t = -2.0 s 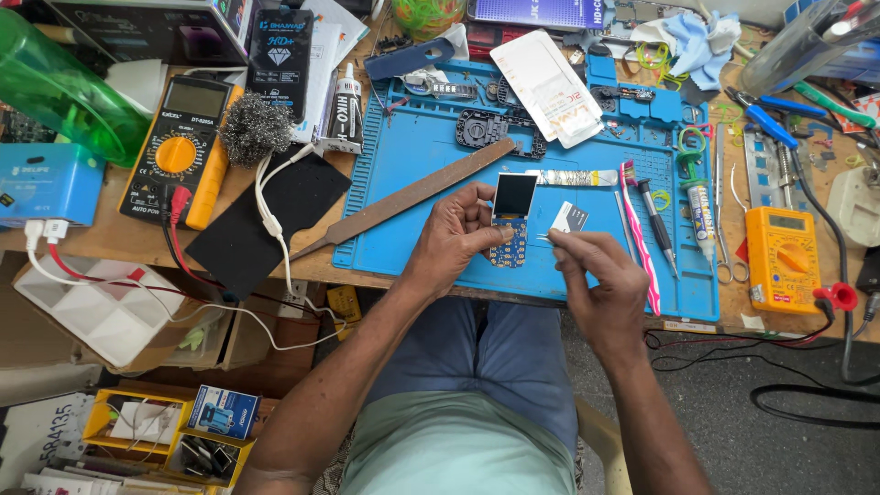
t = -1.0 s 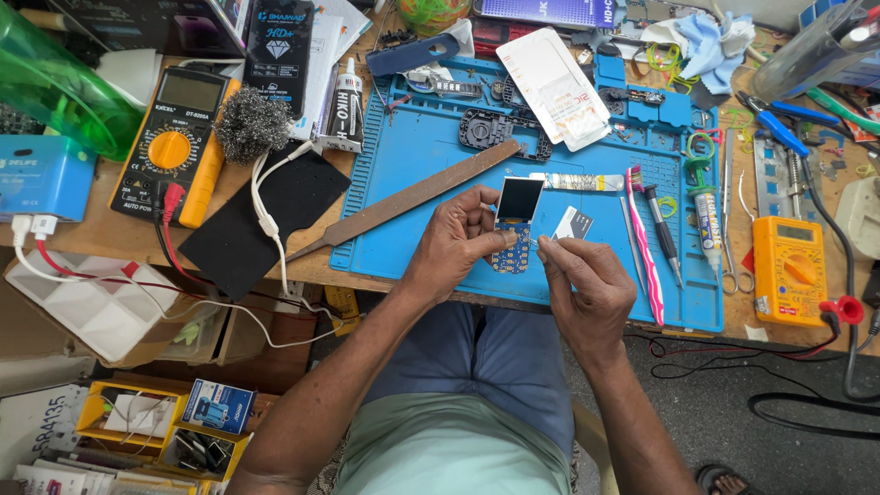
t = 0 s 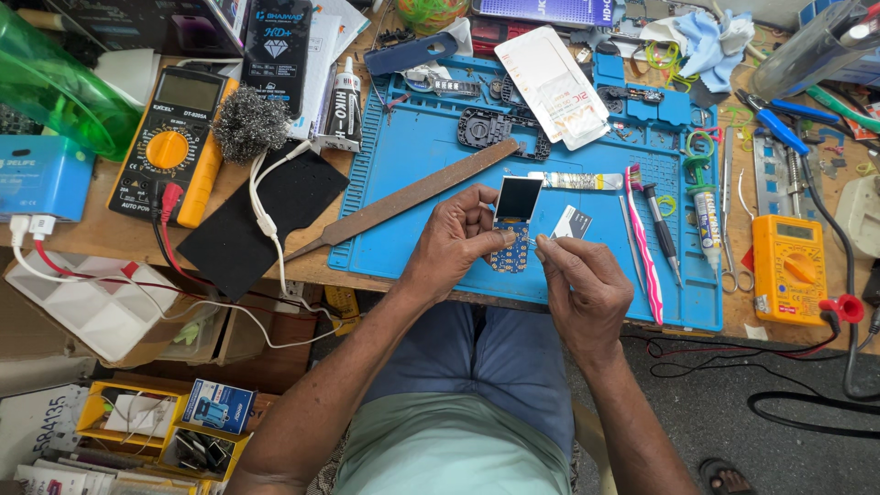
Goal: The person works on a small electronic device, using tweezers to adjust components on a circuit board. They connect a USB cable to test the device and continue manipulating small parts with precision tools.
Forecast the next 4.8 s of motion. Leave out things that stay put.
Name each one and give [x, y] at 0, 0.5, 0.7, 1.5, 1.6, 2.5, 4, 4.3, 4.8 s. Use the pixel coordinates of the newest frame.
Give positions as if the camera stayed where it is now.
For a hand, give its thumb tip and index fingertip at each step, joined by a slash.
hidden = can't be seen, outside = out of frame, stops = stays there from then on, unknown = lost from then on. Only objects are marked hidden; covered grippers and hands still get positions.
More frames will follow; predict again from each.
curved metal tweezers: [536, 241] [582, 223] [598, 237] [600, 237] [589, 243] [575, 266] [572, 287] stops
right hand: [537, 255]/[539, 238] [575, 241]/[586, 217] [590, 248]/[608, 224] [560, 240]/[573, 225] [553, 244]/[563, 226] [543, 254]/[559, 249] [535, 264]/[538, 253] stops

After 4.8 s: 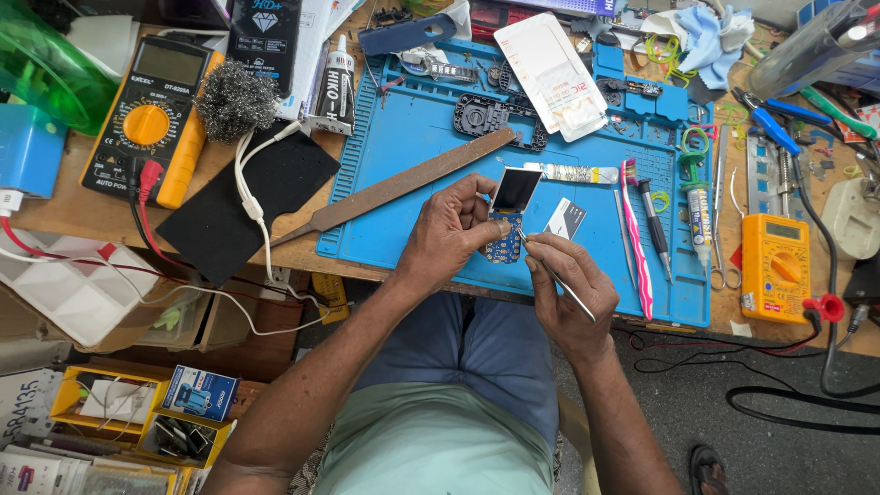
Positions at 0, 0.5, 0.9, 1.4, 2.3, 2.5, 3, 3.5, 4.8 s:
left hand: [509, 226]/[505, 203] [508, 226]/[502, 209] [507, 227]/[502, 212] [508, 228]/[498, 212] [507, 227]/[498, 213] [506, 228]/[499, 212] [506, 229]/[499, 214] [505, 229]/[498, 213] [492, 229]/[488, 215]

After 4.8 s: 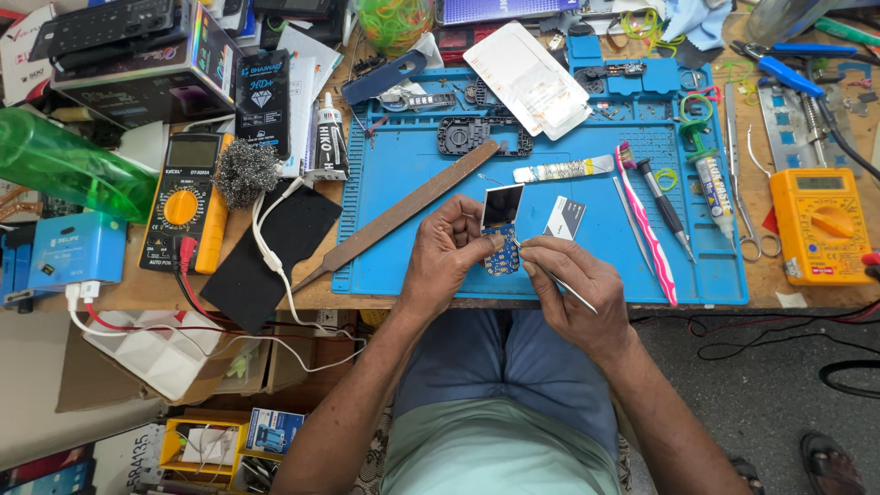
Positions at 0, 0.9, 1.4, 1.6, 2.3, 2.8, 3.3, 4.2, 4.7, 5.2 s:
blue phone circuit board with screen: [500, 230] [491, 229] [491, 230] [490, 230] [481, 225] [496, 224] [502, 209] [132, 486] [193, 444] [276, 379]
curved metal tweezers: [561, 282] [555, 284] [555, 285] [555, 285] [600, 208] [594, 218] stops
red USB cable with white plugs: [172, 327] [172, 327] [172, 327] [172, 327] [172, 327] [172, 327] [172, 327] [172, 327] [262, 330] [252, 295]
left hand: [501, 238]/[494, 225] [492, 240]/[481, 230] [490, 242]/[480, 230] [490, 242]/[479, 231] [480, 237]/[467, 218] [496, 234]/[485, 213] [497, 224]/[491, 197] outside/[107, 471] [198, 452]/[171, 431] [284, 386]/[263, 368]
right hand: [524, 265]/[525, 251] [516, 266]/[517, 251] [514, 268]/[516, 254] [514, 267]/[515, 253] [579, 234]/[594, 195] [537, 380]/[534, 356] [466, 363]/[453, 340] [248, 356]/[229, 320] [341, 353]/[340, 336] [422, 283]/[431, 274]

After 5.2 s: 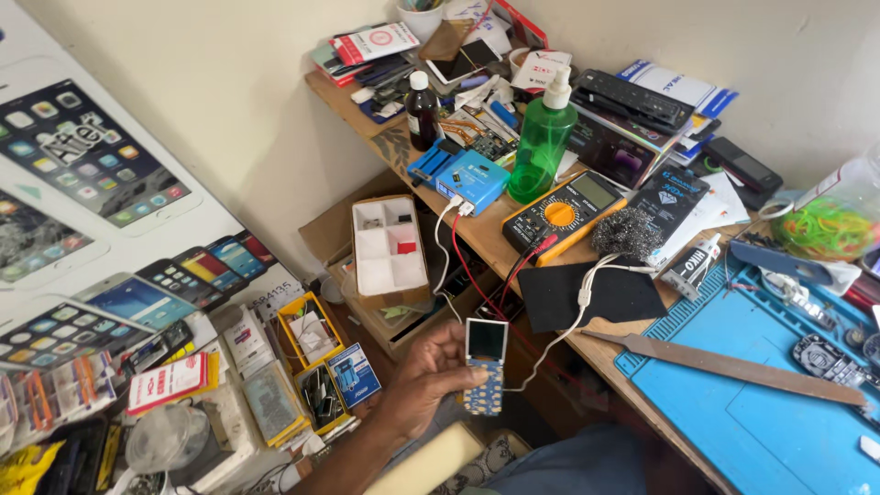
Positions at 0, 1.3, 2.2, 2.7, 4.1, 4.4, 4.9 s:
blue phone circuit board with screen: [484, 366] [728, 452] [767, 387] [764, 390] [767, 397] [770, 403] [770, 407]
red USB cable with white plugs: [474, 285] [478, 350] [593, 392] stops
left hand: [485, 375]/[483, 349] [720, 463]/[717, 433] [763, 397]/[758, 374] [761, 399]/[756, 376] [763, 407]/[754, 386] [766, 413]/[754, 394] [763, 416]/[750, 397]
right hand: [576, 401]/[586, 402] outside outside/[800, 473] [758, 472]/[726, 458] [730, 466]/[736, 464] stops

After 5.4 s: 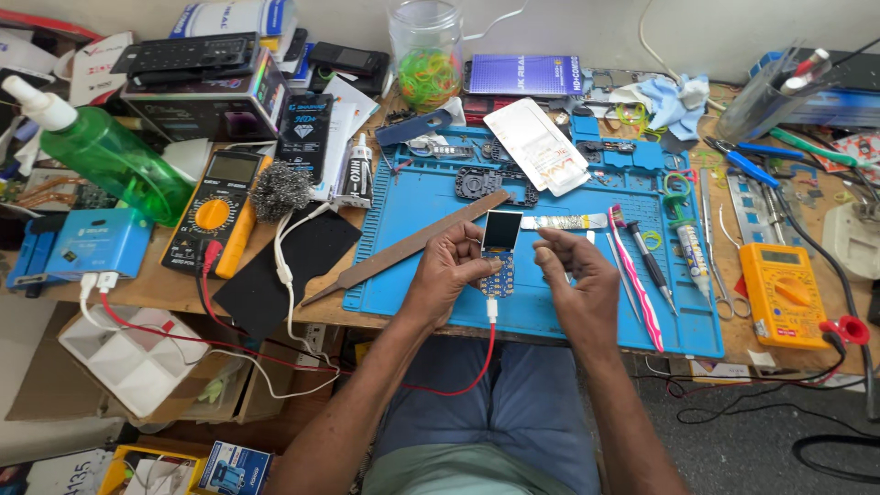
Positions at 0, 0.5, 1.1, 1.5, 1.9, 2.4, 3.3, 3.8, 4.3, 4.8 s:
blue phone circuit board with screen: [499, 253] [507, 269] [513, 279] [515, 282] [517, 282] [516, 282] [520, 282] stops
left hand: [500, 264]/[494, 244] [509, 280]/[507, 260] [502, 277]/[502, 242] [506, 280]/[496, 245] [510, 279]/[494, 247] [504, 280]/[491, 251] [509, 278]/[498, 250] stops
right hand: [540, 251]/[543, 229] [526, 258]/[527, 256] [516, 289]/[518, 269] [519, 293]/[523, 273] [522, 294]/[524, 273] [521, 294]/[524, 275] [538, 263]/[537, 243] [510, 258]/[516, 246] stops

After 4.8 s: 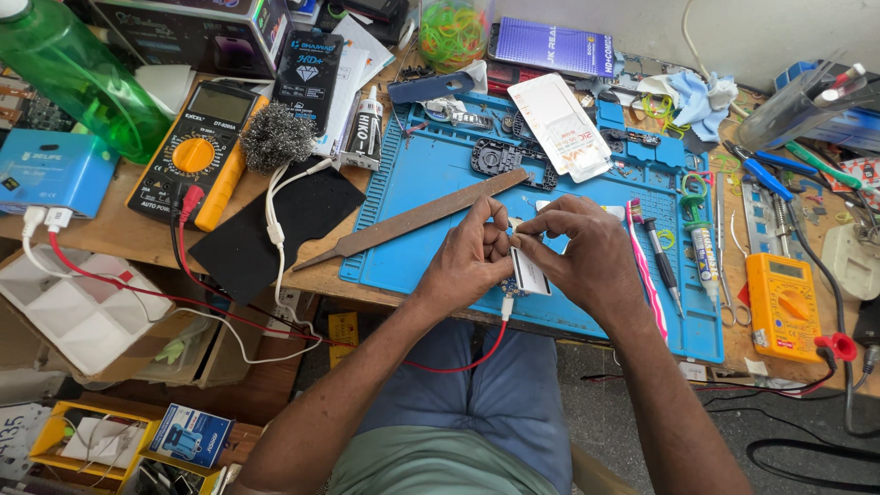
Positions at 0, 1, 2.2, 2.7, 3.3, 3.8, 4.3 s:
blue phone circuit board with screen: [528, 268] [527, 270] [517, 264] [517, 264] [520, 252] [519, 245] [501, 258]
red USB cable with white plugs: [305, 334] [305, 334] [310, 331] [283, 330] [291, 335] [295, 336] [323, 334]
right hand: [517, 241]/[524, 232] [518, 242]/[525, 235] [671, 266]/[671, 244] [542, 312]/[549, 279] [550, 228]/[551, 210] [537, 234]/[552, 194] [542, 289]/[567, 246]

